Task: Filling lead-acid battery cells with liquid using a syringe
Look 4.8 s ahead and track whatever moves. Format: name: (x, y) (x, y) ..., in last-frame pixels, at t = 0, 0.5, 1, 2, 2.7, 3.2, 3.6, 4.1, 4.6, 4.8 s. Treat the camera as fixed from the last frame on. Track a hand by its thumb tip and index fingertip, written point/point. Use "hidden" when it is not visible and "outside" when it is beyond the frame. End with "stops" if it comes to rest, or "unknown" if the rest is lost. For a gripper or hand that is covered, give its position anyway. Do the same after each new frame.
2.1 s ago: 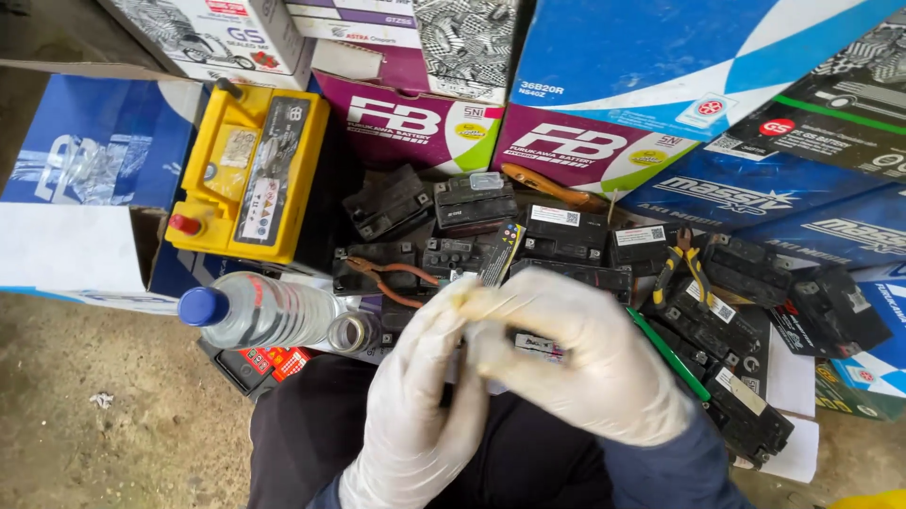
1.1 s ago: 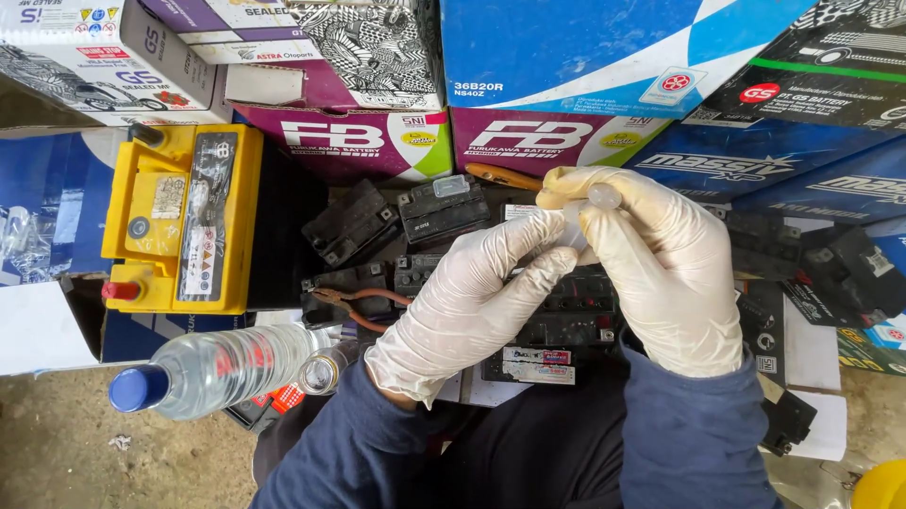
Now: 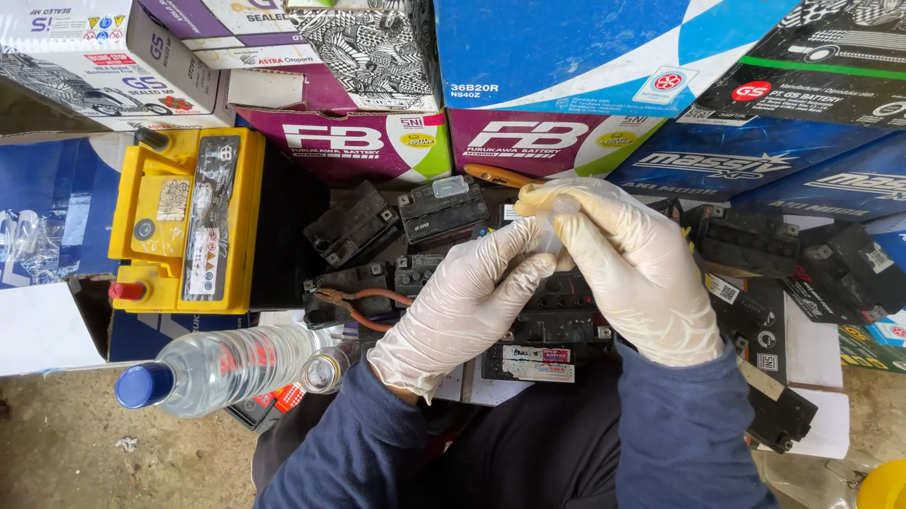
clear plastic syringe: (548, 235) (551, 230) (553, 248) (567, 237) (555, 247) (566, 242) (608, 235) (636, 232) (623, 241) (597, 228)
left hand: (549, 261)/(571, 238) (556, 259)/(569, 248) (553, 214)/(557, 253) (570, 204)/(555, 277) (562, 210)/(596, 201) (564, 208)/(604, 207) (592, 225)/(594, 272) (601, 244)/(650, 259) (588, 256)/(630, 273) (572, 244)/(607, 264)
right hand: (562, 211)/(528, 204) (567, 209)/(541, 195) (567, 218)/(541, 201) (578, 192)/(558, 182) (567, 202)/(545, 180) (581, 192)/(562, 188) (639, 167)/(614, 167) (700, 159)/(665, 147) (668, 191)/(640, 165) (724, 195)/(687, 148)

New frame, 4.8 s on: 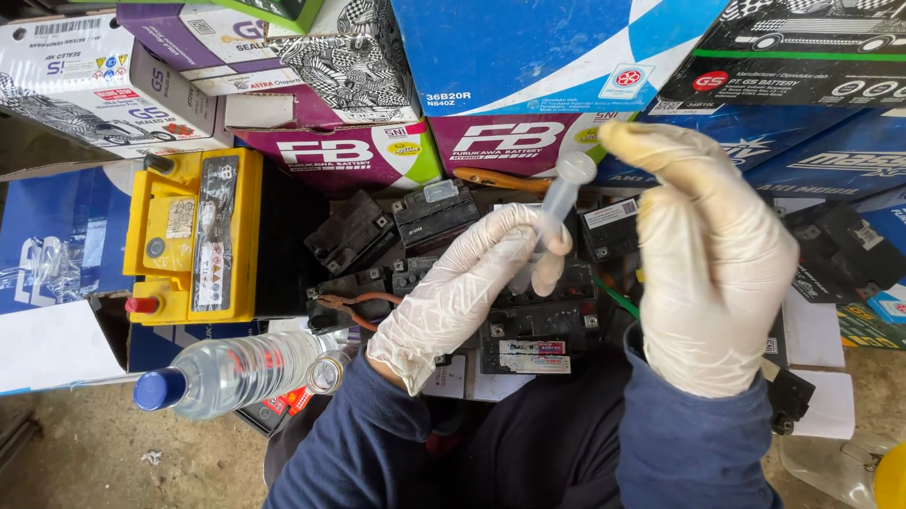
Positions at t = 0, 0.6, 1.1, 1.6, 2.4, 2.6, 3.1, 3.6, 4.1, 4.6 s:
clear plastic syringe: (549, 219) (515, 211) (513, 211) (447, 211) (363, 436) (358, 437) (341, 428) (326, 419) (333, 415) (344, 400)
left hand: (525, 235)/(563, 253) (503, 218)/(537, 238) (501, 220)/(539, 235) (444, 229)/(488, 232) (367, 420)/(380, 382) (364, 425)/(373, 389) (362, 431)/(344, 388) (355, 423)/(316, 379) (365, 430)/(315, 381) (378, 440)/(324, 375)
right hand: (648, 182)/(620, 141) (652, 174)/(630, 137) (647, 175)/(625, 139) (594, 226)/(550, 174) outside/(340, 367) outside/(337, 375) (335, 482)/(342, 375) (326, 461)/(330, 385) (322, 437)/(330, 366) (361, 409)/(361, 357)

